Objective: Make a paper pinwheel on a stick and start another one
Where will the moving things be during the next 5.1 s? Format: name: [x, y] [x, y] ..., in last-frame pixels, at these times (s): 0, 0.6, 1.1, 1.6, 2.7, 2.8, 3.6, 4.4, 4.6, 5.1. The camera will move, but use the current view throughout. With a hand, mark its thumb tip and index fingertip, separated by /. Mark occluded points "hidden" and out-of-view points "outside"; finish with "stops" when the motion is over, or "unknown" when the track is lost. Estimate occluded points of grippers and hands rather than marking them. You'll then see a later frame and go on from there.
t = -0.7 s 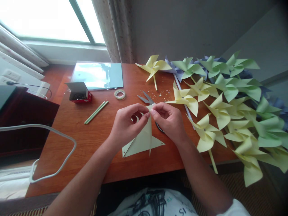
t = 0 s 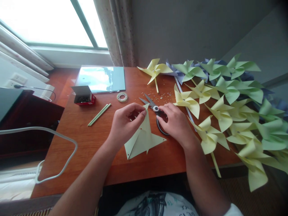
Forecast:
black-handled scissors: [156, 110] [160, 108] [162, 120] [162, 120] [169, 107] [169, 104] [159, 108] [155, 112] [155, 111] [157, 107]
left hand: [147, 114]/[146, 114] [149, 114]/[147, 114] [151, 117]/[151, 116] [151, 117]/[151, 118] [151, 117]/[149, 117] [151, 116]/[149, 116] [155, 120]/[149, 118] [156, 125]/[149, 124] [155, 121]/[148, 121] [154, 119]/[148, 118]
right hand: [160, 116]/[156, 110] [166, 122]/[167, 109] [162, 135]/[162, 115] [165, 134]/[164, 115] [169, 117]/[163, 111] [174, 110]/[163, 110] [161, 118]/[164, 107] [162, 121]/[160, 111] [163, 120]/[161, 111] [156, 118]/[153, 115]

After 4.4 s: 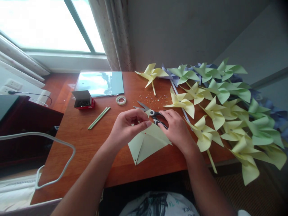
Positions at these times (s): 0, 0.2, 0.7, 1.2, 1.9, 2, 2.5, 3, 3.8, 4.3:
left hand: [154, 125]/[147, 124] [153, 122]/[147, 121] [152, 120]/[147, 119] [150, 118]/[148, 118] [150, 117]/[147, 120] [150, 117]/[147, 120] [126, 102]/[127, 102] [96, 106]/[95, 105] [94, 104]/[89, 103] [92, 104]/[87, 102]
right hand: [160, 122]/[158, 113] [161, 121]/[159, 113] [154, 119]/[151, 116] [152, 119]/[151, 119] [152, 122]/[150, 122] [152, 122]/[150, 122] [155, 117]/[154, 117] [161, 115]/[158, 114] [161, 115]/[157, 117] [160, 115]/[157, 117]

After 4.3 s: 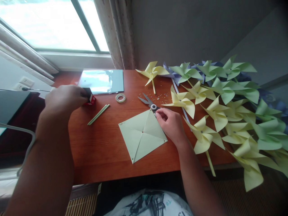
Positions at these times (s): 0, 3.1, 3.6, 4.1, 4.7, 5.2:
light green pinwheel paper: [143, 132] [143, 123] [144, 121] [148, 117] [148, 116] [141, 108]
small metal pin: hidden hidden hidden [150, 115] [148, 115] [141, 108]
right hand: [158, 114]/[155, 116] [159, 111]/[162, 110] [161, 110]/[163, 109] [165, 107]/[168, 107] [164, 107]/[166, 106] [135, 134]/[133, 126]

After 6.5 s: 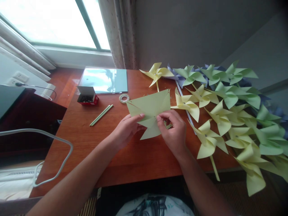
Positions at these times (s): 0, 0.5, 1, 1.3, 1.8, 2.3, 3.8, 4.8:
light green pinwheel paper: [150, 112] [151, 113] [151, 115] [150, 114] [149, 113] [143, 112] [146, 116] [147, 116]
small metal pin: hidden hidden hidden hidden hidden [144, 112] [149, 122] hidden
left hand: [146, 115]/[150, 113] [147, 115]/[151, 113] [151, 121]/[157, 114] [158, 127]/[157, 113] [153, 121]/[152, 112] [144, 112]/[144, 108] [152, 121]/[152, 117] [152, 121]/[152, 119]
right hand: [160, 117]/[158, 120] [159, 117]/[158, 120] [160, 117]/[158, 119] [160, 118]/[158, 120] [157, 119]/[156, 122] [166, 115]/[164, 113] [153, 125]/[155, 132] [154, 123]/[157, 130]

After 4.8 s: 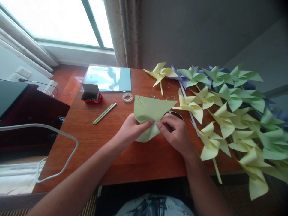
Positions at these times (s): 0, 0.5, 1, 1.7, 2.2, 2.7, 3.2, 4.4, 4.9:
small metal pin: hidden hidden hidden [152, 120] [153, 120] hidden hidden [146, 113] [153, 117]
left hand: [157, 120]/[156, 118] [155, 119]/[155, 115] [154, 118]/[154, 115] [154, 121]/[156, 114] [154, 120]/[155, 113] [153, 120]/[156, 113] [153, 119]/[154, 112] [147, 111]/[147, 108] [153, 117]/[152, 114]
right hand: [158, 123]/[161, 130] [173, 111]/[175, 108] [171, 120]/[168, 118] [165, 123]/[155, 123] [164, 122]/[156, 123] [162, 122]/[156, 123] [165, 120]/[159, 118] [162, 125]/[156, 127] [159, 122]/[159, 126]

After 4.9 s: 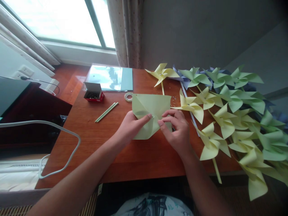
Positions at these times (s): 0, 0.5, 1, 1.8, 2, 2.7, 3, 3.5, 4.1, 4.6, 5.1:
left hand: [155, 116]/[154, 113] [157, 118]/[156, 114] [158, 121]/[156, 117] [159, 121]/[158, 116] [160, 121]/[158, 116] [160, 122]/[158, 117] [160, 122]/[158, 117] [160, 124]/[158, 116] [160, 124]/[157, 116] [158, 121]/[157, 115] [156, 120]/[155, 114]
right hand: [160, 121]/[160, 125] [160, 122]/[161, 127] [161, 121]/[162, 127] [160, 120]/[160, 122] [160, 120]/[160, 122] [162, 121]/[160, 123] [161, 121]/[160, 123] [161, 121]/[161, 122] [161, 120]/[161, 122] [165, 118]/[164, 118] [177, 112]/[182, 109]

